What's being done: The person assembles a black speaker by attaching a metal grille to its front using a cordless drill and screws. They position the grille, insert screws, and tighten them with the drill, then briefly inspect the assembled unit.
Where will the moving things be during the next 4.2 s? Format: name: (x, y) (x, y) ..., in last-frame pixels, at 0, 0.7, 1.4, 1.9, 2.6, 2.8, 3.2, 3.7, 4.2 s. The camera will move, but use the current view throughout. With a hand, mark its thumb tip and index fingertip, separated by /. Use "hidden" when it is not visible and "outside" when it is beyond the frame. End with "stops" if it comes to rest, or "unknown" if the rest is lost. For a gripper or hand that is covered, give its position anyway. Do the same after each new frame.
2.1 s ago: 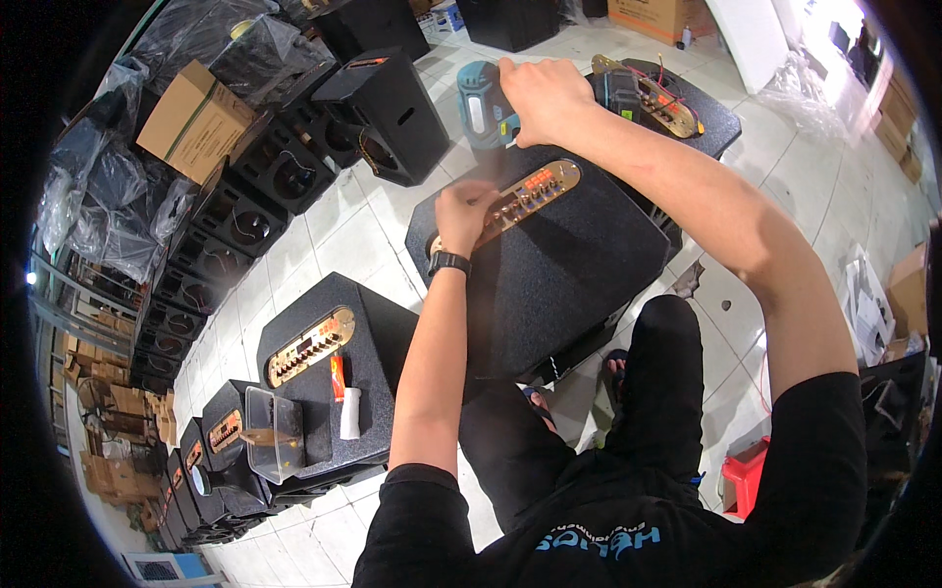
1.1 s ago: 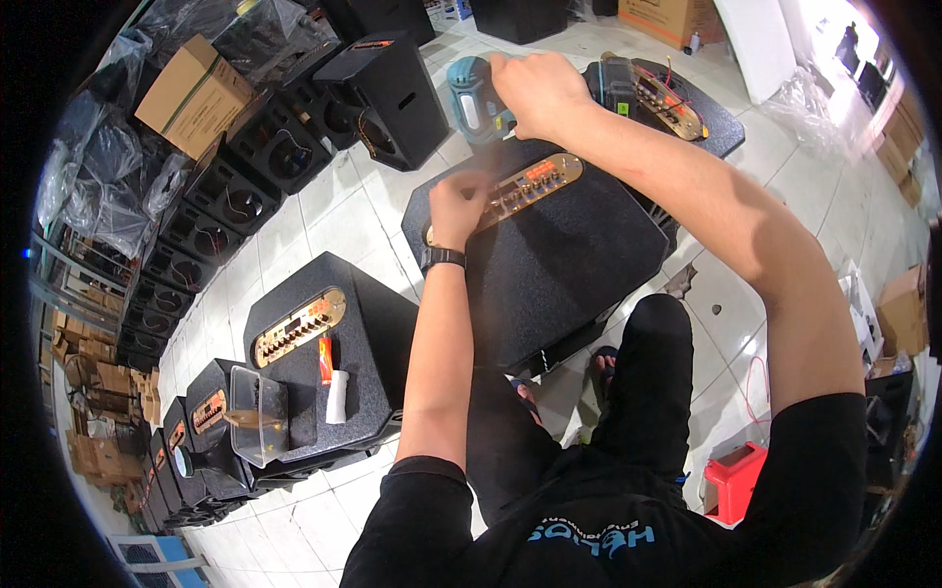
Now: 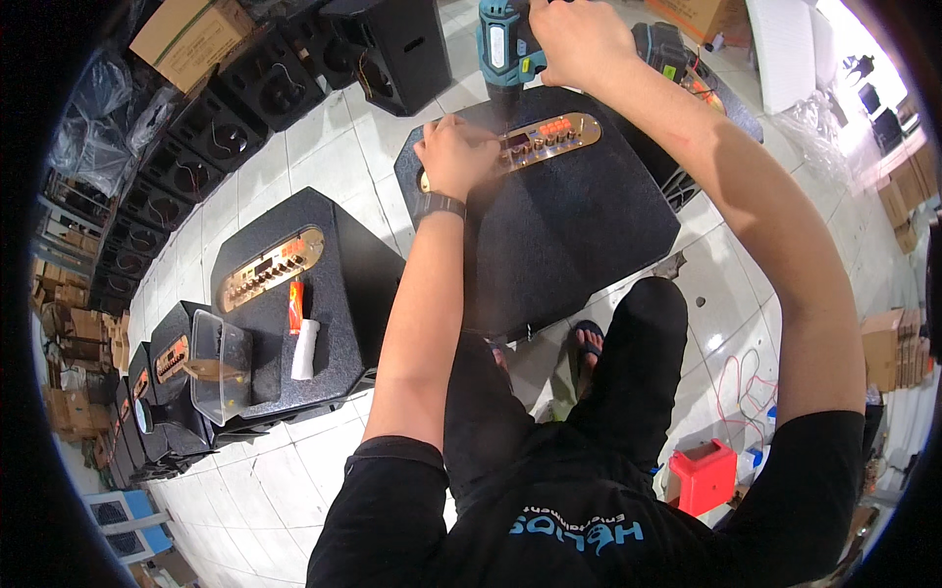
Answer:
teal cordless drill: (511, 44) (505, 57) (520, 41) (759, 94) (748, 299) (754, 317) (652, 368) (644, 369) (640, 364)
small black screw: hidden hidden hidden hidden hidden hidden (434, 370) (472, 346) (478, 346)
left hand: (488, 146)/(487, 137) (491, 152)/(484, 145) (495, 146)/(484, 139) (208, 319)/(205, 309) (243, 325)/(231, 314) (197, 306)/(194, 301) (397, 370)/(411, 360) (440, 352)/(454, 335) (458, 349)/(471, 336)
right hand: (558, 68)/(558, 27) (553, 71)/(553, 31) (553, 58)/(542, 14) (734, 115)/(737, 105) (732, 335)/(735, 320) (723, 334)/(723, 333) (606, 409)/(620, 370) (600, 406)/(614, 379) (599, 398)/(611, 375)

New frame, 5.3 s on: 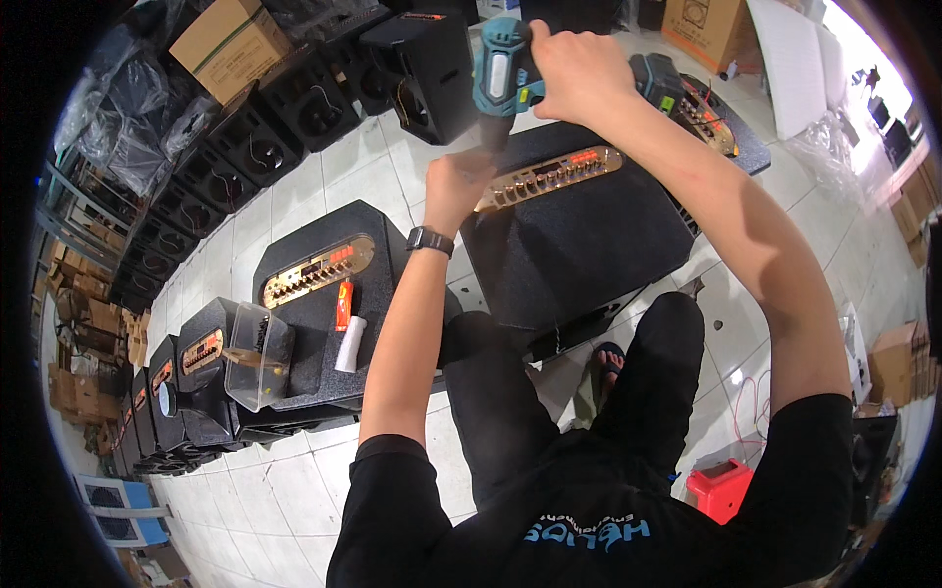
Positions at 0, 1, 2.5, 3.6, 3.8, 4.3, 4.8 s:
teal cordless drill: (509, 73) (490, 86) (480, 91) (478, 90) (478, 91) (493, 115) (489, 114)
left hand: (490, 169)/(486, 158) (488, 179)/(486, 170) (507, 113)/(480, 93) (496, 103)/(486, 100) (487, 95)/(469, 86) (506, 31)/(487, 54) (499, 27)/(487, 53)
right hand: (553, 99)/(552, 44) (530, 109)/(522, 59) (524, 107)/(514, 60) (525, 111)/(516, 66) (524, 108)/(514, 68) (520, 102)/(515, 75) (527, 104)/(522, 82)

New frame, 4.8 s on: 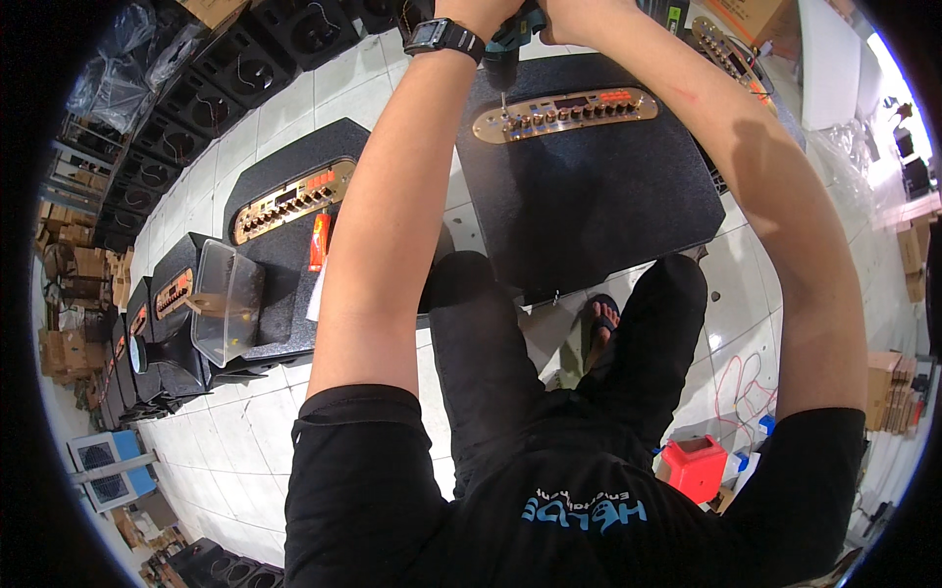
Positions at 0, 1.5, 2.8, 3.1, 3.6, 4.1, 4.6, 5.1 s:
teal cordless drill: (512, 29) (695, 32) (778, 145) (774, 142) (758, 128) (723, 83) (696, 69) (694, 60)
small black screw: hidden hidden hidden hidden hidden (439, 116) (579, 129) (581, 125)
left hand: outside (244, 245)/(238, 241) (226, 256)/(223, 259) (226, 261)/(224, 259) (224, 262)/(226, 257) (427, 128)/(427, 114) (575, 133)/(566, 124) (577, 136)/(570, 124)
right hand: (559, 25)/(556, 1) (691, 82)/(721, 15) (757, 188)/(807, 136) (755, 188)/(801, 140) (741, 176)/(787, 123) (717, 130)/(768, 77) (697, 115)/(747, 56) (695, 108)/(745, 45)

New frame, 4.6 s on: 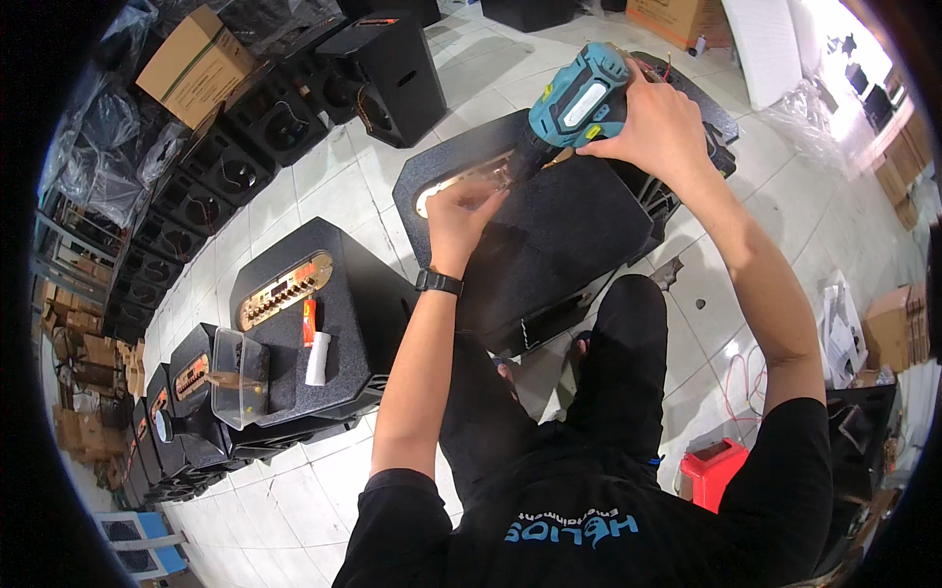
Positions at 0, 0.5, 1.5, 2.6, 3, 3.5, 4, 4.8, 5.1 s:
teal cordless drill: (581, 103) (577, 96) (515, 82) (499, 93) (515, 105) (517, 110) stops
left hand: (500, 193)/(493, 187) (502, 195)/(494, 186) (497, 176)/(488, 168) (434, 113)/(443, 98) (511, 36)/(514, 43) (508, 37)/(512, 38) (500, 42)/(507, 43) stops
right hand: (593, 145)/(625, 71) (589, 139)/(620, 61) (551, 110)/(544, 44) (542, 114)/(526, 48) (554, 106)/(540, 73) (555, 102)/(538, 69) (552, 101)/(538, 75) (545, 109)/(539, 79) (547, 106)/(542, 82)

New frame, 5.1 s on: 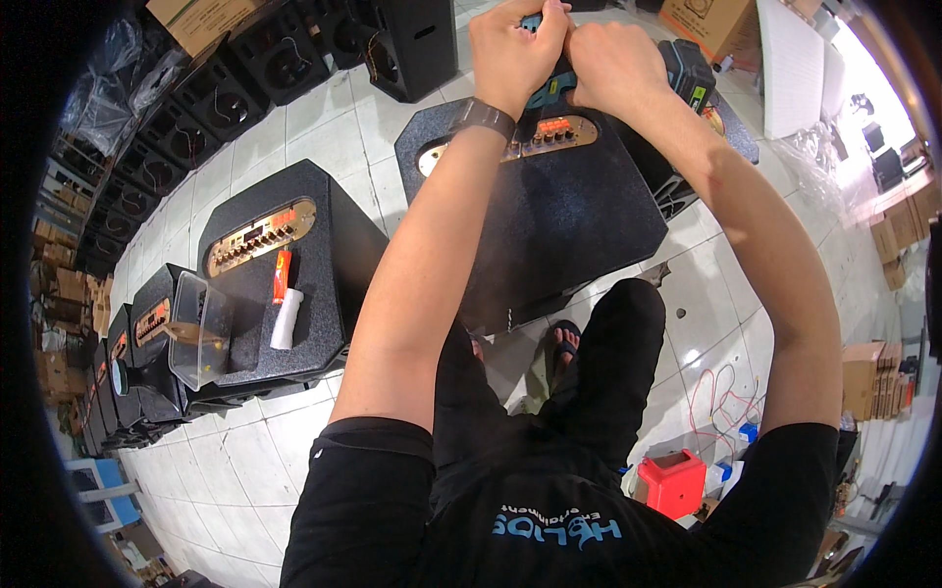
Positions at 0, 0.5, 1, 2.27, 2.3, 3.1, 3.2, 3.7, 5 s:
teal cordless drill: (551, 84) (554, 85) (572, 71) (624, 128) (625, 128) (645, 139) (645, 158) (633, 162) (627, 155)
left hand: (561, 4)/(558, 9) (564, 6)/(560, 10) (554, 20)/outside (210, 296)/(208, 292) (211, 296)/(208, 292) (208, 255)/(210, 254) (260, 263)/(264, 255) (383, 240)/(394, 218) (383, 223)/(403, 202)
right hand: (587, 85)/(587, 59) (585, 90)/(591, 56) (590, 99)/(587, 39) (636, 194)/(678, 65) (636, 194)/(678, 64) (617, 197)/(671, 129) (604, 208)/(652, 149) (588, 216)/(628, 170) (574, 206)/(617, 164)

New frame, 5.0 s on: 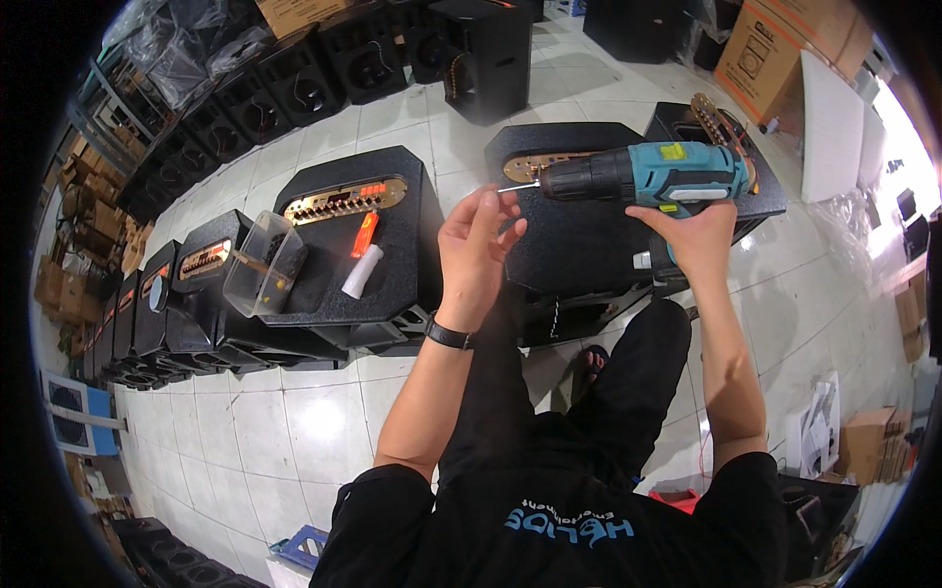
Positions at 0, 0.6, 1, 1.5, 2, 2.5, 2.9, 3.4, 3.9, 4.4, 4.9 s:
teal cordless drill: (674, 176) (653, 155) (673, 168) (676, 176) (641, 144) (577, 95) (564, 95) (563, 97) (547, 98) (533, 100) (533, 104)
small black screw: (495, 193) (507, 222) (484, 209) (498, 222) (494, 200) hidden hidden hidden hidden hidden hidden
left hand: (485, 196)/(499, 187) (499, 230)/(501, 220) (481, 223)/(480, 213) (491, 231)/(493, 223) (492, 208)/(491, 200) (503, 146)/(500, 115) (571, 60)/(566, 36) (576, 51)/(572, 48) (560, 41)/(549, 46) (537, 25)/(529, 47) (534, 24)/(522, 55)
right hand: (632, 211)/(666, 184) (615, 189)/(652, 164) (635, 207)/(671, 173) (641, 218)/(675, 182) (625, 187)/(656, 144) (592, 126)/(615, 67) (580, 119)/(592, 70) (573, 126)/(585, 84) (565, 122)/(572, 91) (556, 115)/(553, 77) (558, 109)/(560, 91)

